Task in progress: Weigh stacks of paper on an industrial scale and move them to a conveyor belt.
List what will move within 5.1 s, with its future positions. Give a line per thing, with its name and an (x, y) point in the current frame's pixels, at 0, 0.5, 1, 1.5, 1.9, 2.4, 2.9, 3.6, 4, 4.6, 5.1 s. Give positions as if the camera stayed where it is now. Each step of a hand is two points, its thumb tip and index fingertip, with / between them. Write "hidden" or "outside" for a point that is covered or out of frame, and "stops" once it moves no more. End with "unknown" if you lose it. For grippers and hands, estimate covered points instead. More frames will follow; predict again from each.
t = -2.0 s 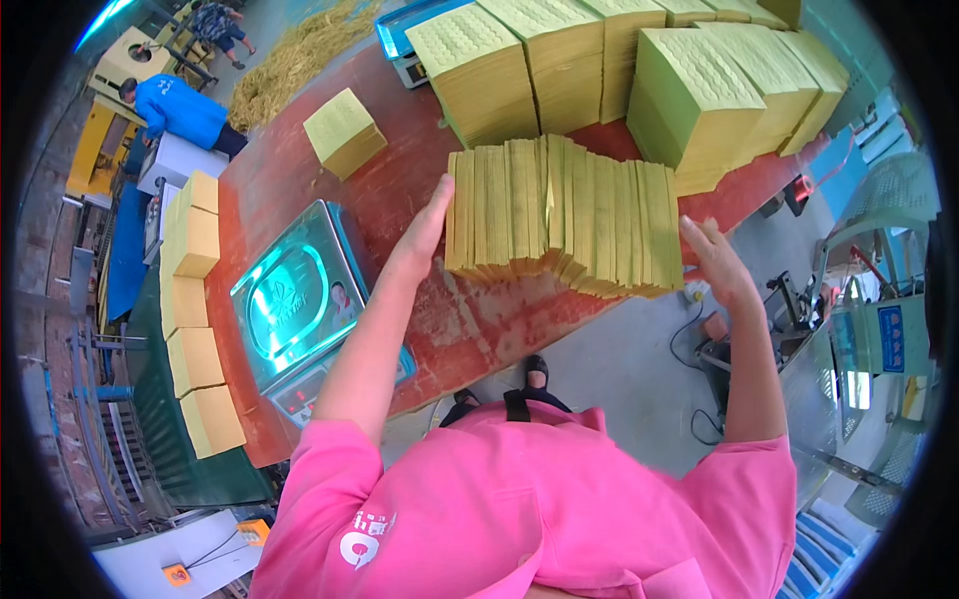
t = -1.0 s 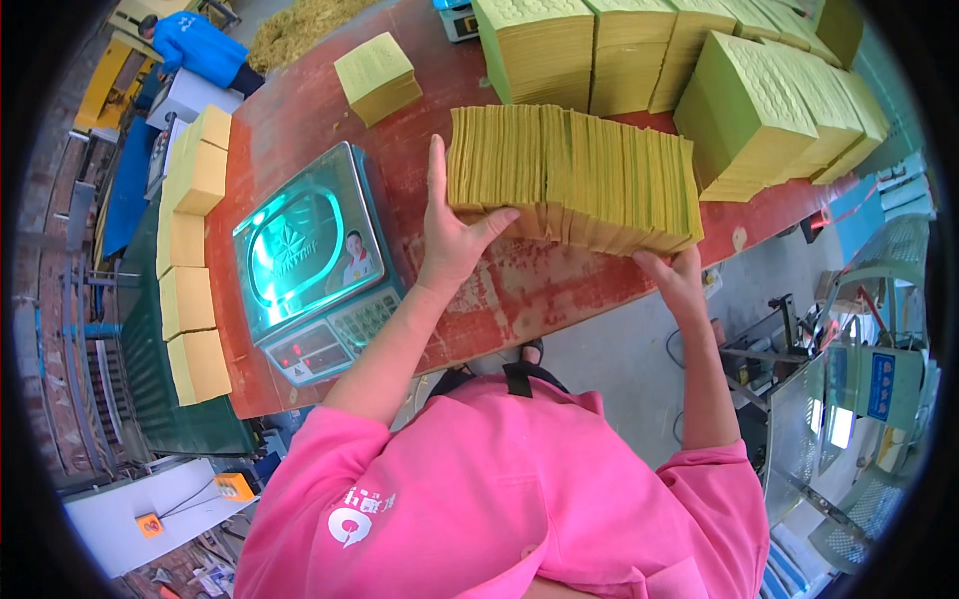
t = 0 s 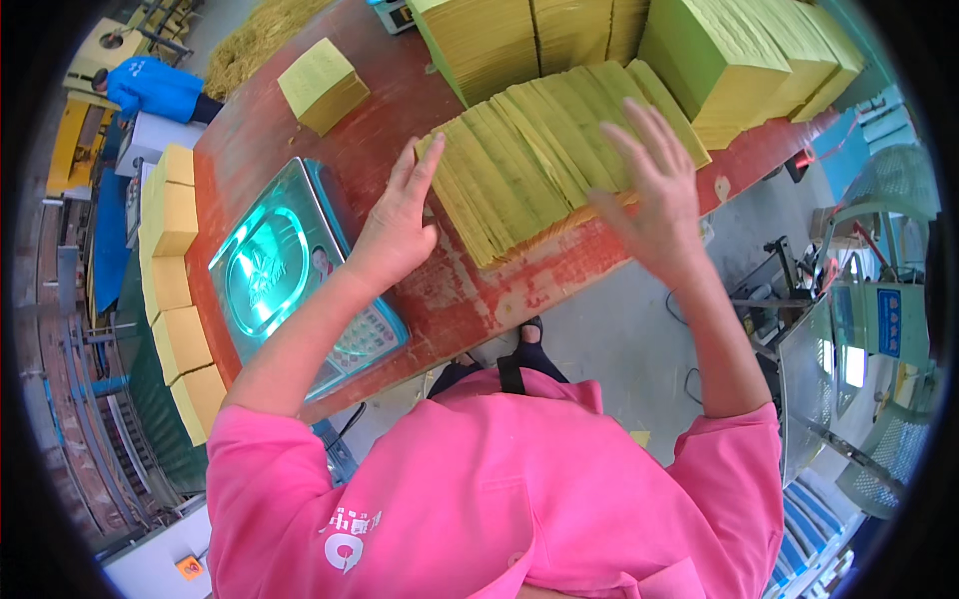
large stack of yellow paper: (554, 159) (555, 162) (558, 159) (559, 159) (566, 159) (571, 157) (570, 159) (588, 159) (554, 156) (544, 164) (539, 189)
left hand: (426, 221)/(436, 138) (450, 197)/(529, 157) (438, 201)/(510, 162) (444, 199)/(516, 164) (460, 190)/(528, 156) (462, 187)/(526, 157) (456, 190)/(529, 159) (446, 177)/(522, 132) (435, 211)/(396, 144) (440, 168)/(465, 161) (393, 177)/(437, 173)
right hand: (602, 187)/(618, 124) (596, 200)/(598, 158) (595, 194)/(575, 164) (578, 193)/(571, 165) (590, 195)/(578, 173) (594, 211)/(585, 195) (590, 214)/(571, 185) (730, 162)/(732, 150) (689, 140)/(663, 139) (652, 143)/(626, 133) (668, 161)/(641, 155)

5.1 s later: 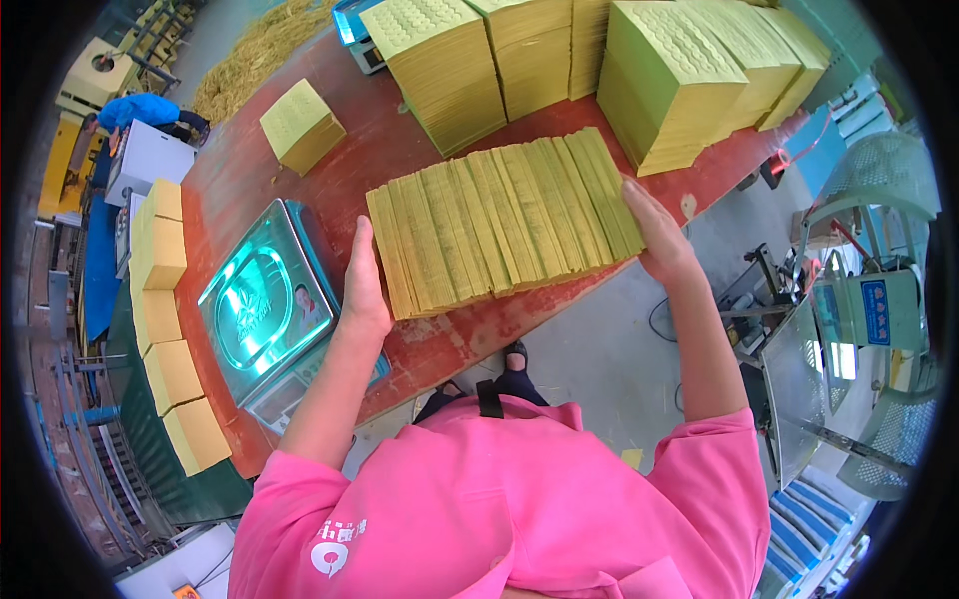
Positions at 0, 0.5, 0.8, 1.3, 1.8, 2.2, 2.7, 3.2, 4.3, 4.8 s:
large stack of yellow paper: (505, 222) (506, 192) (507, 202) (504, 189) (276, 209) (167, 327) (181, 315) (198, 336) (199, 367) (167, 340)
left hand: (367, 216)/(410, 210) (372, 204)/(409, 183) (384, 240)/(400, 211) (415, 238)/(425, 219) (116, 275)/(106, 239) (110, 381)/(121, 355) (123, 299)/(138, 278) (109, 319)/(126, 293) (83, 363)/(90, 325) (140, 348)/(123, 315)
right hand: (629, 184)/(605, 180) (633, 170)/(610, 135) (643, 197)/(612, 171) (610, 196)/(589, 174) (418, 163)/(385, 171) (233, 271)/(227, 296) (256, 258)/(265, 247) (454, 215)/(450, 197) (483, 232)/(479, 216) (482, 238)/(476, 225)

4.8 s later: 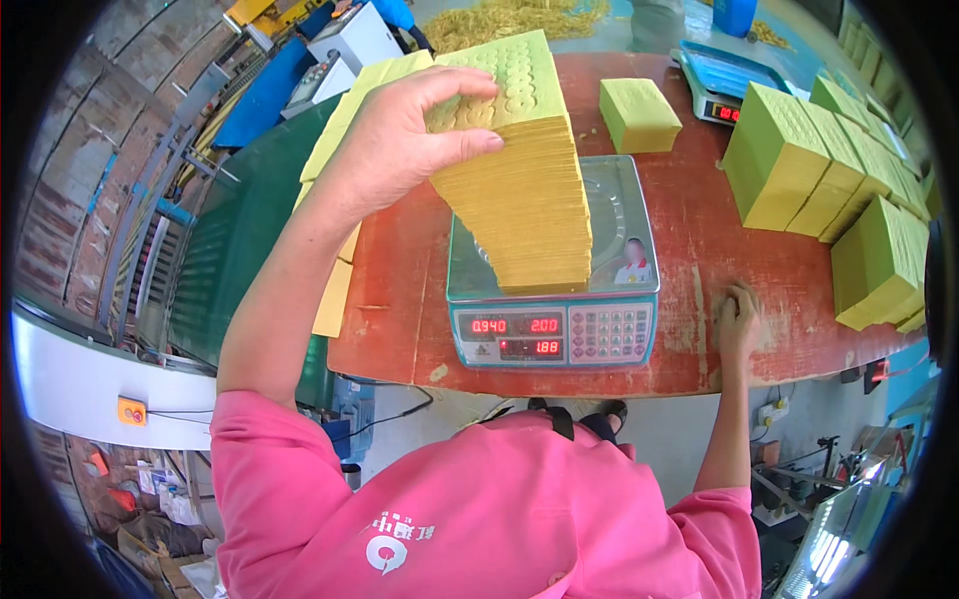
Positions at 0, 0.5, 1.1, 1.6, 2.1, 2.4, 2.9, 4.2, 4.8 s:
large stack of yellow paper: (517, 168) (516, 163) (542, 171) (540, 205) (540, 205) (540, 205) (540, 205) (852, 239) (839, 282)
thin bundle of yellow paper: hidden hidden hidden (725, 299) (698, 317) (696, 314) (695, 316) (707, 326) (707, 326)
left hand: (485, 142)/(495, 94) (479, 138)/(487, 105) (478, 162)/(509, 135) (434, 229)/(384, 98) (376, 190)/(338, 99) (370, 181)/(327, 102) (363, 54)/(373, 50) (703, 147)/(712, 161) (743, 248)/(738, 226)
right hand: (735, 300)/(734, 288) (733, 301)/(732, 290) (711, 208)/(677, 187) (751, 304)/(749, 282) (737, 308)/(735, 295) (737, 309)/(733, 298) (733, 296)/(731, 285) (823, 271)/(810, 256) (840, 313)/(842, 309)

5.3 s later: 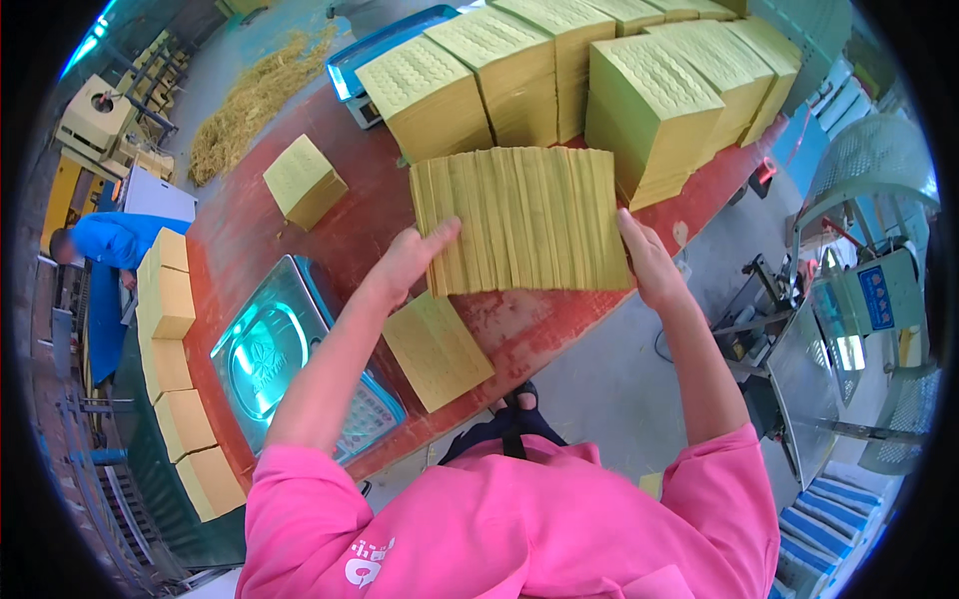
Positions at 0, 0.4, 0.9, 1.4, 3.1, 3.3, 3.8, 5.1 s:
large stack of yellow paper: (520, 220) (512, 205) (506, 205) (529, 211) (492, 219) (507, 187) (550, 187) (572, 125)
left hand: (455, 221)/(458, 221) (460, 270)/(455, 238) (409, 260)/(415, 229) (464, 296)/(462, 259) (422, 202)/(410, 186) (427, 154)/(439, 146) (537, 207)/(526, 152) (600, 156)/(578, 90)
right hand: (623, 212)/(600, 221) (619, 230)/(607, 207) (632, 226)/(625, 199) (624, 242)/(609, 219) (564, 208)/(529, 222) (572, 206)/(538, 218) (620, 242)/(613, 222) (656, 181)/(671, 135)

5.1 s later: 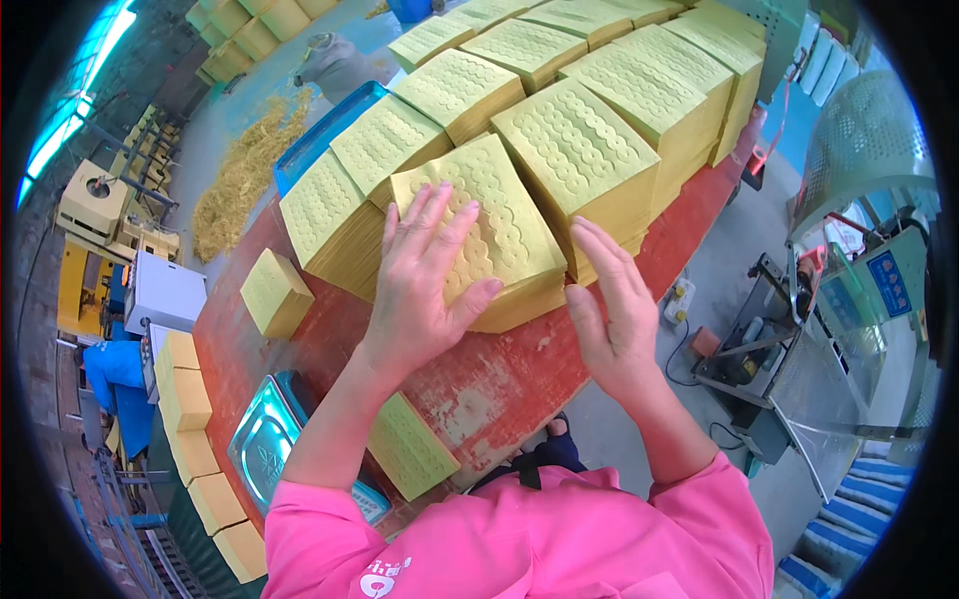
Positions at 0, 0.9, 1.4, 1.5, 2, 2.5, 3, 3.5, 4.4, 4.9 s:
large stack of yellow paper: (482, 232) (483, 231) (487, 231) (487, 230) (479, 231) (510, 243) stops
medium stack of yellow paper: (187, 398) (187, 398) (187, 398) (187, 398) (187, 398) (187, 398) (187, 398) (187, 398) (188, 406) (221, 399)
left hand: (500, 282)/(467, 205) (501, 256)/(452, 179) (495, 114)/(482, 120) (495, 124)/(479, 119) (501, 307)/(498, 235) (387, 469)/(343, 434) outside/(297, 598) (238, 580)/(228, 575) (177, 395)/(167, 389) (205, 388)/(195, 377)
right hand: (574, 291)/(583, 234) (557, 267)/(549, 219) (554, 276)/(536, 259) (557, 278)/(539, 258) (560, 286)/(551, 272) (478, 466)/(462, 464) (367, 569)/(360, 575) outside (337, 565)/(328, 550) (330, 566)/(324, 554)

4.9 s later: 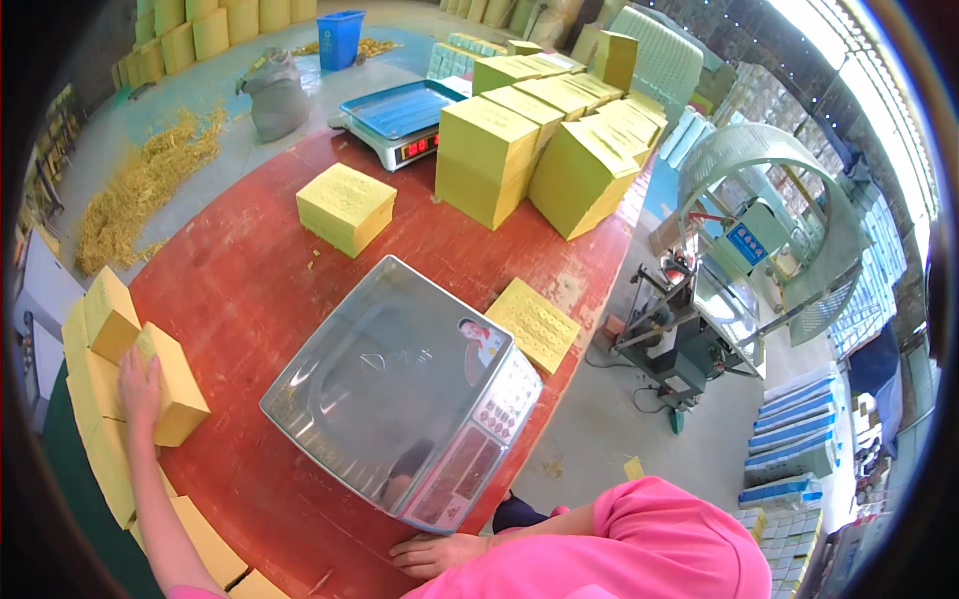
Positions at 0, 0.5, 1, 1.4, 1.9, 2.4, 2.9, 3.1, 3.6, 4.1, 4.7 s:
medium stack of yellow paper: (168, 386) (331, 527) outside (407, 409) (404, 363) stops
small stack of yellow paper: (109, 311) (109, 311) (109, 311) (109, 311) (109, 311) (102, 327) (131, 362) (171, 450) outside outside outside
left hand: (151, 361)/(131, 348) (328, 525)/(280, 501) outside (393, 443)/(370, 385) (268, 439)/(271, 423) (119, 286)/(91, 271) (168, 331)/(142, 296) (217, 409)/(180, 369) outside/(432, 596) outside outside/(377, 596)
right hand: (430, 582)/(411, 570) (477, 580)/(454, 582) (508, 597)/(459, 582) (500, 460)/(469, 390) (433, 519)/(382, 522) (381, 573)/(350, 555) (374, 577)/(360, 562) (366, 565)/(344, 566) (375, 582)/(339, 570) (428, 596)/(390, 571) (499, 523)/(433, 497)

